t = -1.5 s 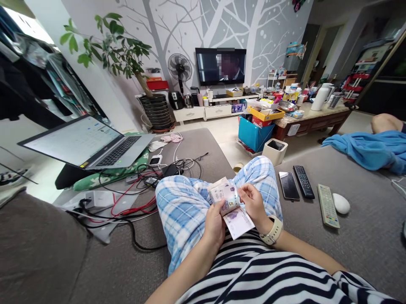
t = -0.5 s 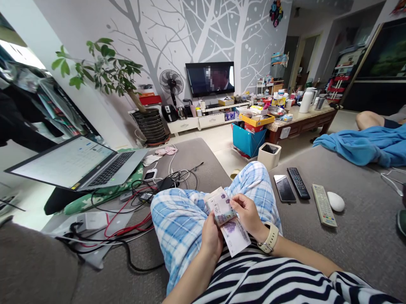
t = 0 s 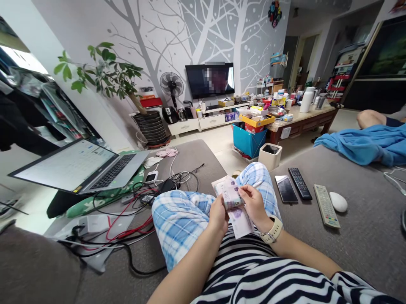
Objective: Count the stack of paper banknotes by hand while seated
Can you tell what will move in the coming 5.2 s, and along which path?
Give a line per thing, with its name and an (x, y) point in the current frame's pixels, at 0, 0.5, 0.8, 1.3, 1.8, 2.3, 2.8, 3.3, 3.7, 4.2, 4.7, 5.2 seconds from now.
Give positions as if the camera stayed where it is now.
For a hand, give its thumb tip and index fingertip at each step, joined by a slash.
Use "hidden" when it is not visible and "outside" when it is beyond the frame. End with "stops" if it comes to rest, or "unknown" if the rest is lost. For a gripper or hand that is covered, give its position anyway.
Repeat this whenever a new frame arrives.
stack of purple banknotes: (232, 202) (233, 207) (234, 208) (232, 207) (232, 206) (233, 209) stops
left hand: (226, 193)/(230, 191) (230, 203)/(229, 198) (229, 203)/(230, 199) (225, 202)/(228, 198) (225, 202)/(229, 198) (229, 204)/(229, 199) (224, 202)/(228, 198) (224, 202)/(229, 199) (225, 203)/(228, 200) (229, 205)/(228, 200) (224, 202)/(229, 199) (226, 203)/(229, 198)
right hand: (239, 190)/(238, 194) (237, 194)/(241, 194) (237, 195)/(243, 201) (238, 195)/(238, 199) (238, 193)/(239, 201) (237, 194)/(240, 196) (237, 195)/(239, 200) stops

